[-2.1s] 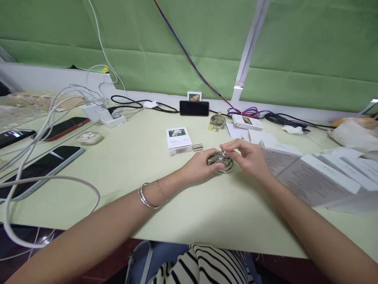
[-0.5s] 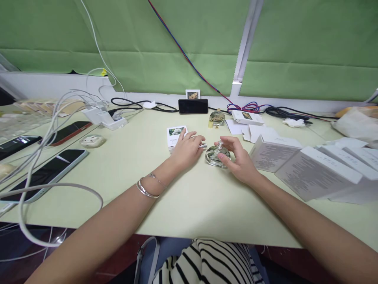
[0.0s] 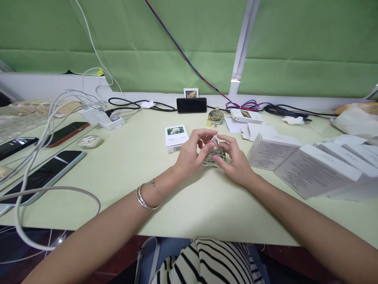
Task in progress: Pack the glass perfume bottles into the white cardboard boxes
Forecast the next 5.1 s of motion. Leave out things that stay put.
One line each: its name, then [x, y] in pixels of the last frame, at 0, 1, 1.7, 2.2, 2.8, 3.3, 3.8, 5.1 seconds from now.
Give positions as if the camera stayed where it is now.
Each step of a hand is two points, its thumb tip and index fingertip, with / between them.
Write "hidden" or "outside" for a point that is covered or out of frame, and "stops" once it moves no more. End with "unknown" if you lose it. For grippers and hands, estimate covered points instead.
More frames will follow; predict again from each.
round glass perfume bottle: [214, 157] [220, 151] [223, 149] [237, 136] [235, 137] [225, 153] [221, 150] hidden
silver bottle cap: [213, 142] [224, 139] [227, 136] [260, 131] [272, 126] [230, 148] [222, 147] hidden
white perfume box with flower picture: [176, 137] [188, 139] [201, 137] [205, 143] [224, 161] [226, 164] [223, 160] [221, 154]
left hand: [213, 144]/[214, 133] [194, 140]/[177, 124] [203, 143]/[192, 119] [204, 143]/[200, 133] [218, 163]/[211, 147] [222, 174]/[223, 148] [222, 171]/[210, 136] [214, 153]/[212, 135]
right hand: [215, 158]/[217, 136] [223, 151]/[221, 132] [224, 149]/[224, 131] [237, 140]/[256, 118] [242, 150]/[285, 112] [228, 158]/[228, 141] [227, 158]/[230, 137] [235, 146]/[230, 137]

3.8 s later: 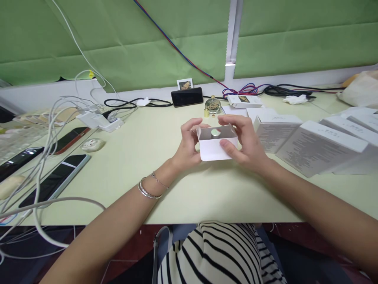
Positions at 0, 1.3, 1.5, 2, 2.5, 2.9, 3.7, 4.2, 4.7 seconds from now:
white perfume box with flower picture: [217, 145] [216, 140] [216, 140] [214, 142] [214, 142] [176, 120] [158, 117] [159, 115] [147, 116]
white perfume box with printed text: [276, 133] [276, 133] [276, 133] [276, 133] [276, 133] [276, 133] [172, 122] [169, 116] [155, 115]
white perfume box with printed text: [318, 148] [318, 148] [318, 148] [318, 148] [318, 148] [318, 148] [318, 148] [318, 148] [301, 154]
white perfume box with green picture: [351, 142] [351, 142] [351, 142] [351, 142] [351, 142] [351, 142] [351, 142] [351, 142] [340, 140]
left hand: [219, 158]/[203, 123] [209, 141]/[206, 123] [209, 141]/[206, 124] [208, 138]/[206, 127] [215, 149]/[209, 119] [181, 125]/[166, 113] [162, 113]/[152, 109] [180, 124]/[163, 109] [165, 122]/[145, 110]
right hand: [223, 144]/[223, 122] [230, 131]/[225, 123] [230, 131]/[224, 125] [228, 130]/[219, 126] [225, 132]/[218, 125] [256, 118]/[258, 88] [167, 102]/[173, 108] [337, 140]/[336, 111] [314, 150]/[339, 123]

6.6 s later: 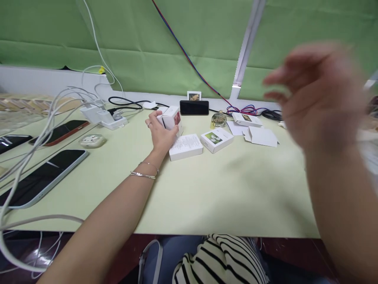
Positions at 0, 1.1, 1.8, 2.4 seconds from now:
white perfume box with flower picture: [162, 120] [153, 119] [154, 119] [155, 122]
white perfume box with printed text: [171, 119] [162, 120] [163, 121] [164, 123]
white perfume box with printed text: [185, 147] [177, 127] stops
white perfume box with green picture: [217, 140] [217, 140] [212, 142] [192, 128]
left hand: [175, 130]/[162, 115] [166, 130]/[153, 117] [166, 128]/[153, 115] [161, 123]/[153, 115]
right hand: [274, 100]/[254, 98] [173, 134]/[182, 116] [219, 150]/[209, 131] [188, 134]/[194, 119]

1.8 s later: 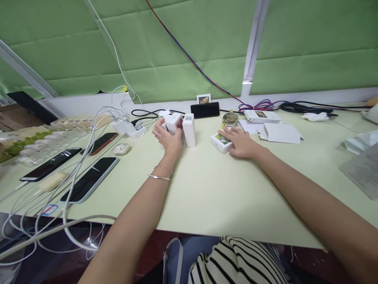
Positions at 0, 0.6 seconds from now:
white perfume box with green picture: [223, 141] [202, 129]
right hand: [232, 148]/[220, 130] [200, 135]/[205, 120]

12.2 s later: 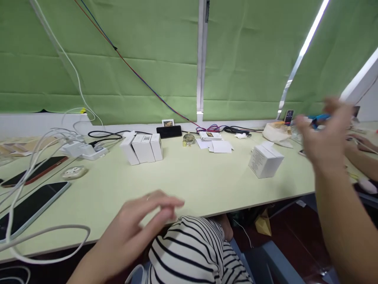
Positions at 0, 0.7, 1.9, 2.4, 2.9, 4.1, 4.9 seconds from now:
white perfume box with loose flap: [262, 162] [239, 158] [197, 160] [195, 160] [194, 158] [192, 161] [194, 158]
left hand: [175, 199]/[184, 193] [183, 154]/[186, 154] [183, 148]/[185, 152] [185, 162]/[188, 158] [185, 162]/[186, 160] [189, 163]/[188, 158] [189, 157]/[185, 151]
right hand: [285, 127]/[308, 113] [238, 161]/[239, 153] [197, 172]/[197, 152] [196, 171]/[196, 151] [197, 169]/[195, 149] [199, 172]/[192, 153] [195, 171]/[191, 151]

